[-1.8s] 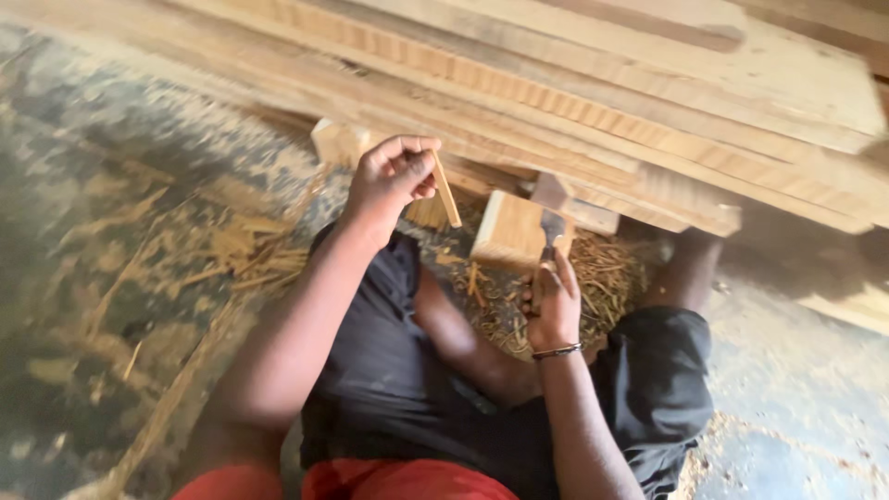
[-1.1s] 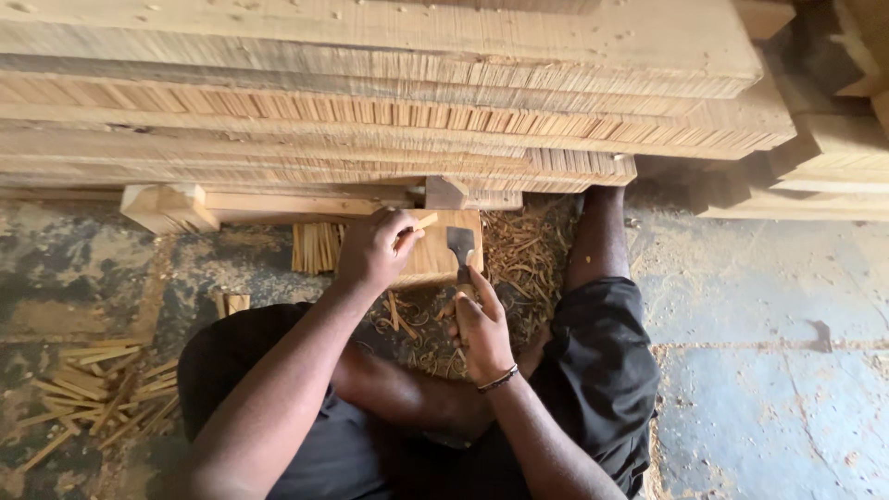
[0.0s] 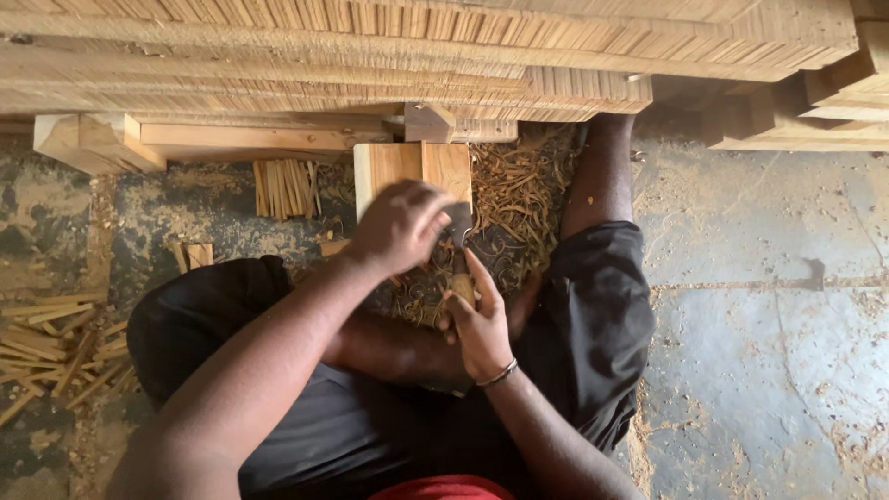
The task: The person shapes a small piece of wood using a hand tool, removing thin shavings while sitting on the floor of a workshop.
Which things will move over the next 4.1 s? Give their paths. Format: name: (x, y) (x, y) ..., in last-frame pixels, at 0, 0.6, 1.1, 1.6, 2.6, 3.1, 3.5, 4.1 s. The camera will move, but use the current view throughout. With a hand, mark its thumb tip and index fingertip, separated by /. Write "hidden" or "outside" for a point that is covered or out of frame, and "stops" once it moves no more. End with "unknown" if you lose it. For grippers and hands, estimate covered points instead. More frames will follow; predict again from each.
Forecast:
wide-bladed chisel with wooden handle: (458, 256) (431, 240) (430, 239) (426, 229) (431, 215) (433, 203) (448, 226) (483, 204)
left hand: (455, 216)/(454, 202) (488, 250)/(478, 255) (485, 247)/(477, 246) (483, 239)/(471, 242) (489, 235)/(479, 236) (495, 208)/(478, 216) (470, 184)/(466, 189) (421, 219)/(399, 221)
right hand: (447, 299)/(467, 253) (428, 294)/(430, 286) (427, 289)/(427, 283) (425, 280)/(427, 280) (425, 258)/(426, 253) (430, 250)/(431, 249) (430, 236)/(427, 217) (470, 243)/(493, 203)

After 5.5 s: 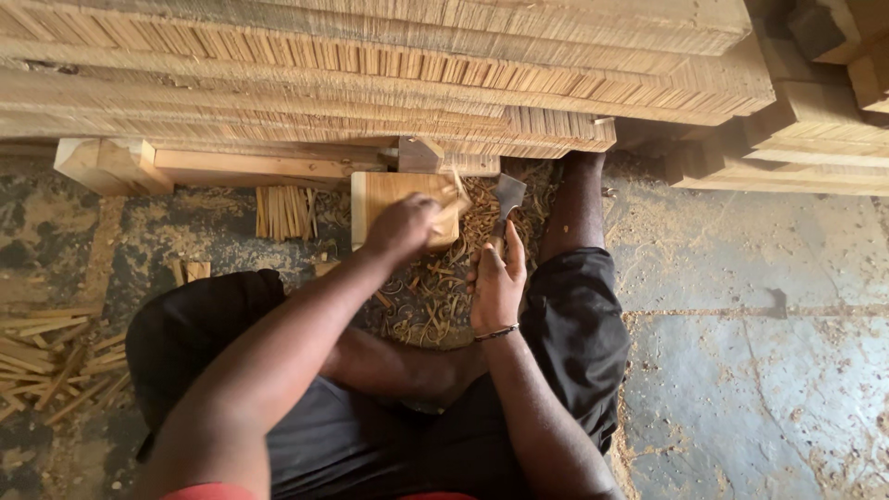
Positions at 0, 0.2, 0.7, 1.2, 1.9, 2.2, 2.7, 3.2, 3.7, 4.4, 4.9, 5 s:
wide-bladed chisel with wooden handle: (500, 225) (499, 224) (454, 232) (449, 242) (449, 254) (429, 277) (426, 256) (426, 217) (468, 235) (448, 248) (441, 284) (431, 269)
thin wooden stick: (444, 206) (452, 211) (405, 192) (402, 195) (419, 191) stops
left hand: (432, 219)/(429, 220) (436, 217)/(436, 219) (391, 211)/(391, 199) (387, 210)/(387, 210) (426, 222)/(427, 184) (472, 292)/(464, 295) (474, 263)/(460, 271) (478, 225)/(459, 233) (422, 227)/(428, 221) (421, 223)/(418, 216) (463, 262)/(462, 264) (473, 280)/(468, 282)
right hand: (486, 249)/(508, 223) (486, 253)/(509, 225) (446, 261)/(464, 228) (440, 265)/(455, 236) (436, 286)/(457, 248) (419, 324)/(425, 310) (421, 294)/(425, 285) (421, 260)/(423, 250) (454, 267)/(477, 231) (436, 278)/(454, 241) (427, 313)/(443, 273) (421, 315)/(427, 300)

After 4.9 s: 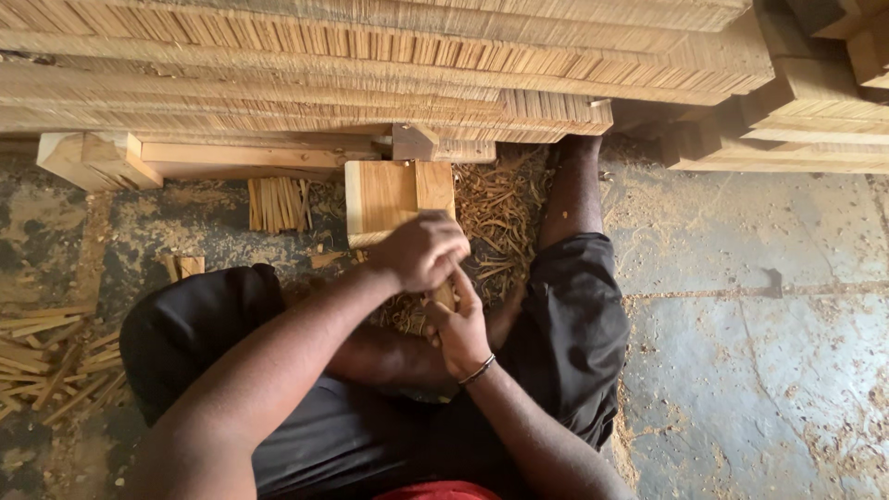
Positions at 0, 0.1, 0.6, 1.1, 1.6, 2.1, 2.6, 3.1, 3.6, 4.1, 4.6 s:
wide-bladed chisel with wooden handle: (440, 275) (430, 260) (423, 262) (422, 200) (428, 249) (428, 253) (427, 199) (430, 254) (428, 245) (422, 191) (475, 203)
left hand: (463, 253)/(461, 254) (473, 271)/(468, 273) (474, 268)/(464, 272) (473, 198)/(454, 209) (483, 254)/(469, 261) (484, 249)/(472, 258) (479, 195)/(459, 208) (486, 251)/(472, 261) (484, 238)/(468, 249) (474, 179)/(466, 188) (384, 150)/(382, 142)
right hand: (426, 305)/(442, 264) (420, 307)/(426, 291) (421, 309)/(424, 301) (421, 239)/(422, 233) (429, 299)/(430, 290) (430, 297)/(434, 285) (422, 238)/(424, 234) (427, 297)/(431, 294) (425, 289)/(427, 286) (412, 228)/(416, 220) (469, 235)/(484, 201)

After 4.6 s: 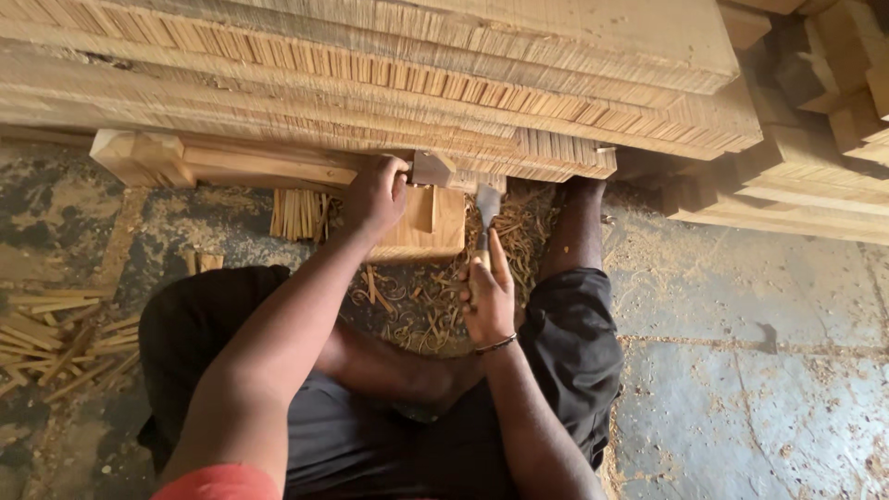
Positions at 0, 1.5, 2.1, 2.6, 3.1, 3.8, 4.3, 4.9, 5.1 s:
wide-bladed chisel with wooden handle: (485, 233) (469, 246) (492, 250) (388, 281) (490, 255) (459, 262) (434, 272) (432, 228) (433, 225)
thin wooden stick: (432, 210) (432, 210) (449, 222) (451, 211) (426, 203) (425, 198) (426, 206) stops
left hand: (402, 176)/(401, 168) (395, 191)/(386, 180) (429, 208)/(431, 212) (455, 209)/(460, 206) (410, 212)/(410, 212) (438, 226)/(425, 220) (475, 284)/(461, 287) (470, 235)/(459, 240) (474, 227)/(468, 227)
right hand: (476, 264)/(493, 233) (459, 272)/(477, 240) (474, 270)/(502, 243) (387, 307)/(392, 264) (471, 275)/(494, 248) (445, 288)/(468, 257) (424, 314)/(428, 308) (426, 267)/(426, 261) (423, 261)/(424, 254)

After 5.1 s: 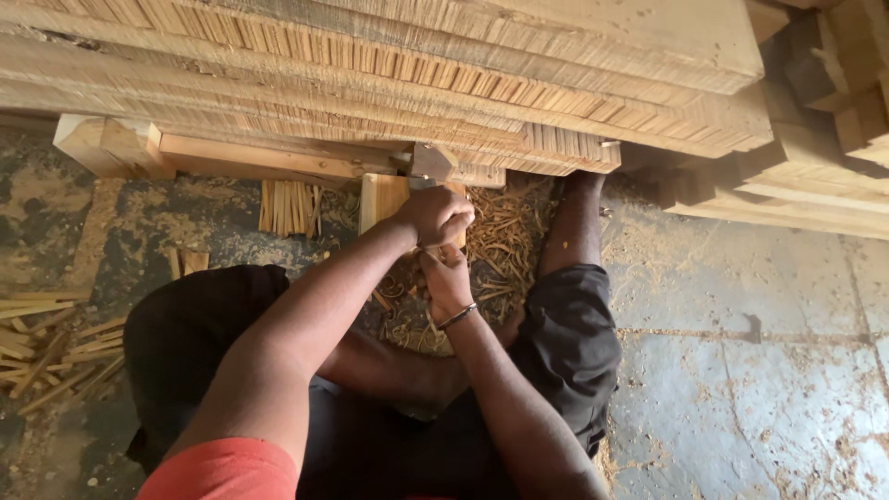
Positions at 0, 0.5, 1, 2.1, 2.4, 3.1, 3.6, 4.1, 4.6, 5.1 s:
wide-bladed chisel with wooden handle: (429, 215) (473, 212) (476, 223) (475, 222) (469, 225) (454, 234) (436, 251) (441, 235) (436, 208) (506, 226)
thin wooden stick: (421, 196) (419, 196) (458, 178) (463, 176) (423, 180) (432, 187) stops
left hand: (472, 217)/(465, 217) (427, 182)/(412, 179) (458, 181)/(460, 180) (435, 158)/(435, 157) (423, 184)/(410, 190) (446, 214)/(441, 217) (485, 260)/(473, 264) (488, 238)/(475, 244) (486, 202)/(481, 203) (413, 148)/(420, 142)
right hand: (420, 252)/(420, 245) (462, 246)/(480, 210) (460, 243)/(485, 215) (469, 246)/(482, 223) (461, 251)/(474, 223) (445, 264)/(461, 231) (430, 299)/(432, 286) (435, 274)/(436, 270) (427, 245)/(430, 240) (489, 250)/(514, 224)

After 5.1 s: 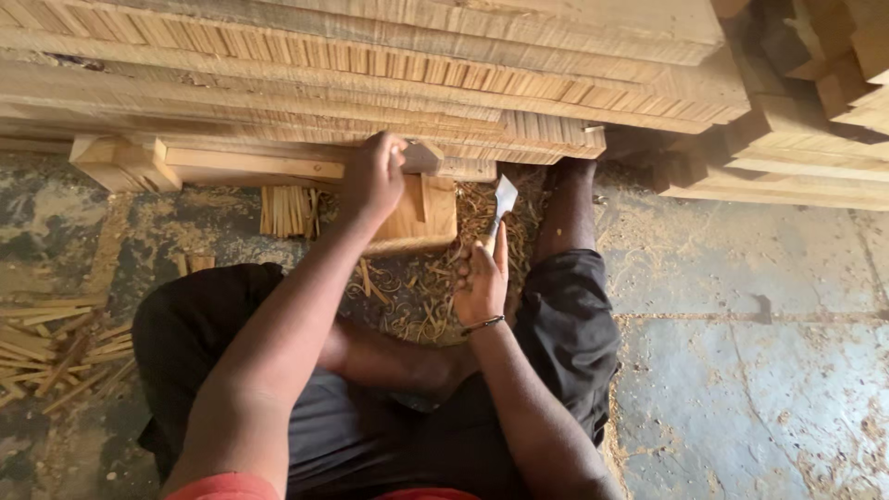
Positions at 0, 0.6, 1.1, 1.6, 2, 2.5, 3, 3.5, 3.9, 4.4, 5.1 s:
wide-bladed chisel with wooden handle: (495, 224) (480, 222) (446, 231) (453, 231) (433, 233) (420, 243) (401, 260) (408, 257) (413, 258) (439, 247) (448, 243)
thin wooden stick: (424, 199) (438, 163) (495, 202) (287, 198) hidden hidden hidden hidden hidden hidden hidden
thin wooden stick: hidden hidden hidden hidden hidden hidden hidden hidden (80, 270) (310, 185) (424, 209)
left hand: (397, 153)/(404, 146) (440, 174)/(432, 166) (488, 199)/(500, 165) (280, 175)/(294, 172) (268, 183)/(260, 177) (157, 160)/(155, 158) outside (48, 337)/(42, 332) (77, 265)/(52, 252) (289, 163)/(287, 148) (424, 192)/(422, 178)
right hand: (478, 248)/(504, 222) (461, 250)/(488, 217) (438, 258)/(447, 227) (447, 258)/(460, 226) (428, 259)/(444, 226) (417, 269)/(424, 236) (400, 281)/(408, 245) (409, 277)/(413, 246) (412, 279)/(415, 247) (438, 268)/(445, 240) (448, 266)/(456, 240)

